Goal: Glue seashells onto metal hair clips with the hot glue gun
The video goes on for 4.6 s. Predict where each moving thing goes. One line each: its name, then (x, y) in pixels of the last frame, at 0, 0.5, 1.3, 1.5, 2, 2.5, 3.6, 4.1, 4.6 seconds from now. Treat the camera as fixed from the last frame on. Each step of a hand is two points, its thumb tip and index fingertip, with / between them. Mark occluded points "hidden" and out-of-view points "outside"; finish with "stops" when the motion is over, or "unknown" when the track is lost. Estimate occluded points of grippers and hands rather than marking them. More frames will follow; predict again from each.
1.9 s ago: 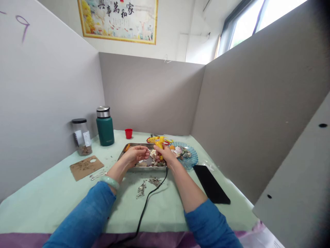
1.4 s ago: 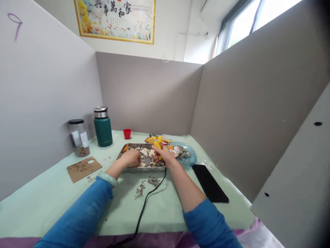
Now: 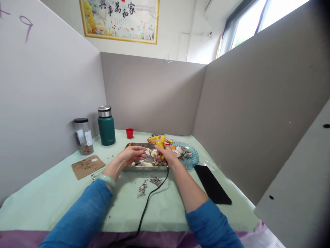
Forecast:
metal hair clip: (144, 151) (137, 143) stops
left hand: (145, 152)/(146, 150) (139, 144)/(138, 142) (137, 142)/(135, 141) (137, 142)/(136, 141) stops
right hand: (155, 145)/(158, 149) (156, 146)/(155, 149) (151, 150)/(152, 155) stops

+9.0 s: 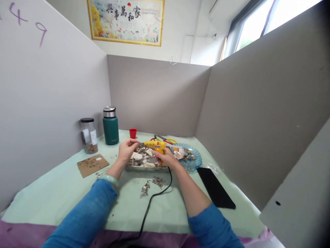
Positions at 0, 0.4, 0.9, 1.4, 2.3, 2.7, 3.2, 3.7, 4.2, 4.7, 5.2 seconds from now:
yellow hot glue gun: (158, 145) (157, 146) (157, 146) (158, 146) (157, 146) (157, 146) (158, 146) (157, 146) (157, 146) (155, 149) (150, 160)
right hand: (153, 151)/(155, 157) (153, 152)/(155, 158) (153, 152)/(156, 158) (153, 152)/(155, 157) (153, 152)/(156, 158) (153, 152)/(156, 158) (153, 152)/(156, 157) (152, 153)/(156, 159) (152, 152)/(156, 158) (151, 155)/(152, 154) (150, 161)/(155, 160)

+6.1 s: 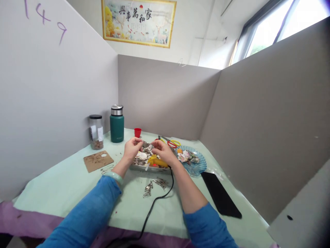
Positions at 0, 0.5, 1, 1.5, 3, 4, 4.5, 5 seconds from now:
metal hair clip: (143, 142) (147, 144) (150, 144) stops
left hand: (144, 142)/(142, 142) (148, 144)/(146, 143) (148, 147)/(148, 146) (149, 148)/(148, 146) (153, 147)/(153, 142) stops

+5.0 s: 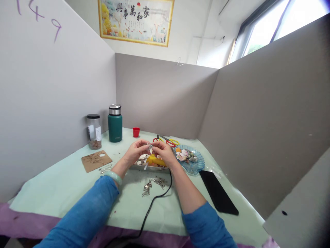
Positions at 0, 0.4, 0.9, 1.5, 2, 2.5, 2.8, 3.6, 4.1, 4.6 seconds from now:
right hand: (152, 148)/(151, 145) (152, 148)/(151, 146) (152, 148)/(151, 146) (154, 145)/(154, 144) (153, 146)/(153, 148) (152, 148)/(152, 147) (153, 147)/(152, 146) (190, 155)/(188, 154) (193, 155)/(191, 154) (188, 148)/(186, 148)

